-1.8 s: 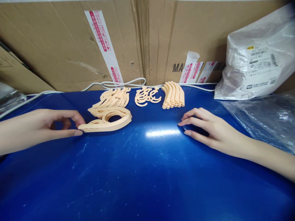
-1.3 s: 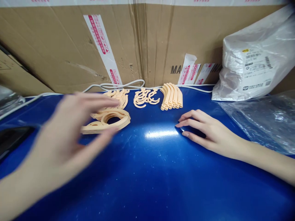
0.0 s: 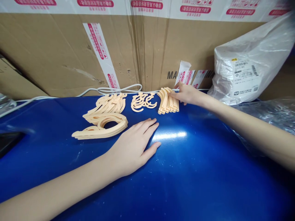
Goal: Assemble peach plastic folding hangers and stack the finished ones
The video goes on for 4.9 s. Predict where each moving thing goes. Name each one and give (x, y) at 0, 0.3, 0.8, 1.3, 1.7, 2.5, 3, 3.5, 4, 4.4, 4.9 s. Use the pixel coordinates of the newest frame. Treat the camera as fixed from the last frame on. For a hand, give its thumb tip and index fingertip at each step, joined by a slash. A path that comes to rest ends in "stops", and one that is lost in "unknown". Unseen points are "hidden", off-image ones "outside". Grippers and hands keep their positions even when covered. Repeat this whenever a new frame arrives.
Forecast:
peach curved hanger arm: hidden (178, 102) (171, 115) (168, 157) (168, 155) (171, 157) stops
peach curved hanger arm: hidden (176, 100) (171, 111) (167, 152) stops
peach hanger hook: (134, 109) (134, 109) (134, 109) (134, 109) (134, 109) (134, 109) (134, 109) (131, 108) (132, 119) (136, 132) (138, 131)
peach notched hanger end piece: hidden hidden hidden hidden hidden hidden hidden (99, 108) (98, 105) (98, 99) (146, 119)
left hand: (160, 144)/(159, 125) (160, 143)/(159, 125) (159, 136)/(158, 110) (153, 158)/(153, 152) (150, 157)/(150, 152) (103, 103)/(101, 106) (103, 107)/(95, 110) (106, 106)/(97, 108) (107, 105)/(101, 110) (106, 102)/(96, 105) (146, 129)/(137, 134)
right hand: (167, 94)/(173, 89) (168, 96)/(172, 92) (173, 116)/(168, 111) (167, 159)/(158, 152) (166, 159)/(162, 152) (149, 121)/(148, 117) (134, 114)/(137, 111) (134, 109)/(137, 112) (140, 124)/(140, 125) (144, 139)/(146, 139) (168, 119)/(160, 103)

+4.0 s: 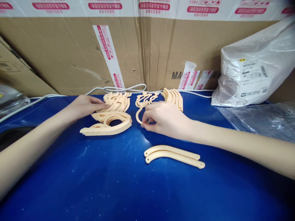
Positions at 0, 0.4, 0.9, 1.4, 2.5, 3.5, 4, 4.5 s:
peach hanger hook: (137, 117) (141, 130) (144, 128) stops
peach notched hanger end piece: (106, 103) (106, 98) (152, 118) (167, 128) (171, 128) (178, 127) (178, 124) (176, 124)
left hand: (114, 104)/(108, 108) (113, 100)/(104, 103) (152, 126)/(143, 132) (167, 129)/(162, 135) (162, 126)/(167, 130) (158, 125)/(163, 117) (152, 144)/(158, 140) (148, 146)/(155, 140)
right hand: (145, 122)/(145, 123) (149, 137)/(151, 137) (173, 117)/(166, 102) (178, 123)/(171, 119) (180, 126)/(174, 124) (186, 125)/(180, 124) (186, 122)/(181, 120) (183, 122)/(179, 118)

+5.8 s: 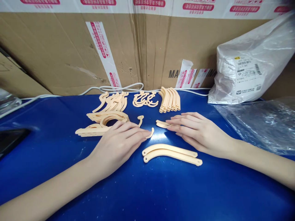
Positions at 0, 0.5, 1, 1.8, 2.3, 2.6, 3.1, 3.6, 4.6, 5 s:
peach curved hanger arm: (172, 155) (172, 155) (172, 155) (172, 155) (172, 155) (172, 155) (175, 162) (137, 145) (142, 138) (143, 145)
peach hanger hook: (140, 128) (140, 130) (140, 128) (154, 147) (166, 166) (172, 143) (183, 113) (177, 111) (175, 112) (176, 118)
left hand: (144, 138)/(151, 134) (143, 142)/(151, 136) (143, 144)/(152, 138) (154, 181)/(169, 169) unknown
right hand: (179, 134)/(166, 129) (181, 133)/(168, 129) (182, 133)/(171, 129) (178, 143)/(168, 134) (171, 156)/(160, 141) (175, 146)/(178, 149) (179, 122)/(183, 126) (174, 120)/(177, 124) (173, 123)/(171, 113) (175, 130)/(173, 121)

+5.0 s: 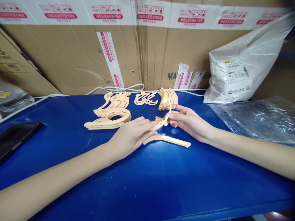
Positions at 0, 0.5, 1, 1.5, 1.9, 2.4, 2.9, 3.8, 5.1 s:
peach curved hanger arm: (143, 131) (145, 131) (143, 131) (140, 130) (139, 130) (137, 130) (137, 132) (138, 136) (137, 144)
peach curved hanger arm: (167, 139) (167, 139) (167, 139) (167, 139) (167, 139) (167, 139) (167, 139) (170, 128) (175, 136)
peach hanger hook: (170, 107) (173, 111) (172, 111) (173, 109) (173, 109) (172, 110) (170, 108) (152, 105) (156, 110)
left hand: (155, 133)/(159, 127) (159, 135)/(161, 128) (159, 135)/(160, 128) (159, 132)/(157, 128) (156, 131)/(160, 127) (160, 129)/(158, 134) (162, 128)/(159, 134) (156, 116)/(155, 119) (159, 125)/(161, 128)
right hand: (168, 115)/(167, 110) (170, 117)/(172, 109) (169, 118)/(168, 107) (168, 117)/(170, 107) (167, 118)/(170, 110) (165, 121)/(169, 111) (163, 127)/(166, 117) (169, 123)/(165, 124) (163, 135)/(163, 135)

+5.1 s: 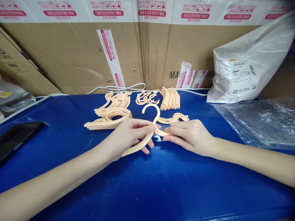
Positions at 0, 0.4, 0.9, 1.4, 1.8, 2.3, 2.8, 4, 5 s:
peach curved hanger arm: (138, 147) (140, 146) (134, 144) (133, 138) (138, 141) (181, 134) (184, 133) (186, 134) (181, 129)
peach curved hanger arm: (177, 137) (178, 138) (177, 138) (165, 114) (171, 120) (180, 109) (181, 110) (181, 117) (180, 105)
peach hanger hook: (158, 110) (158, 110) (161, 113) (159, 112) (160, 115) (174, 116) (178, 116) hidden (176, 113)
peach notched hanger end piece: (174, 119) (174, 119) (174, 119) (174, 119) (174, 119) (164, 121) (156, 123) (147, 130) (151, 129)
left hand: (161, 128)/(163, 130) (158, 128)/(163, 129) (157, 130)/(153, 144) (159, 137)/(149, 142) (164, 147)/(160, 140) (175, 136)/(172, 134) (153, 148)/(158, 132) (149, 138)/(151, 128) (154, 133)/(156, 130)
right hand: (166, 138)/(166, 137) (166, 139)/(168, 141) (165, 139)/(169, 141) (168, 131)/(171, 115) (171, 124)/(165, 123) (183, 114)/(180, 117) (185, 111)/(180, 112) (177, 137)/(178, 138) (170, 135)/(165, 128)

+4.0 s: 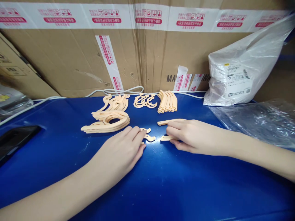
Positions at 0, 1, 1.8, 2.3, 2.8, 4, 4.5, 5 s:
peach curved hanger arm: (181, 138) (175, 134) (174, 135) (174, 138) (173, 138) (173, 135) (173, 137) (172, 139)
peach curved hanger arm: (176, 121) (174, 110) (172, 110) (170, 112) (170, 114) (171, 114) (170, 115) (168, 119)
peach hanger hook: hidden (171, 117) (169, 117) (167, 119) (165, 120) (166, 120) (165, 120) (164, 123)
left hand: (145, 142)/(147, 132) (149, 138)/(151, 135) (154, 144)/(147, 143) (153, 146)/(146, 144) (152, 146)/(143, 145) (151, 140)/(140, 147) (150, 142)/(144, 145) (149, 143)/(139, 143)
right hand: (173, 141)/(173, 142) (165, 140)/(160, 132) (163, 141)/(160, 134) (164, 145)/(158, 136) (163, 145)/(158, 138) (162, 141)/(159, 136) (162, 142)/(158, 137) (162, 144)/(156, 139)

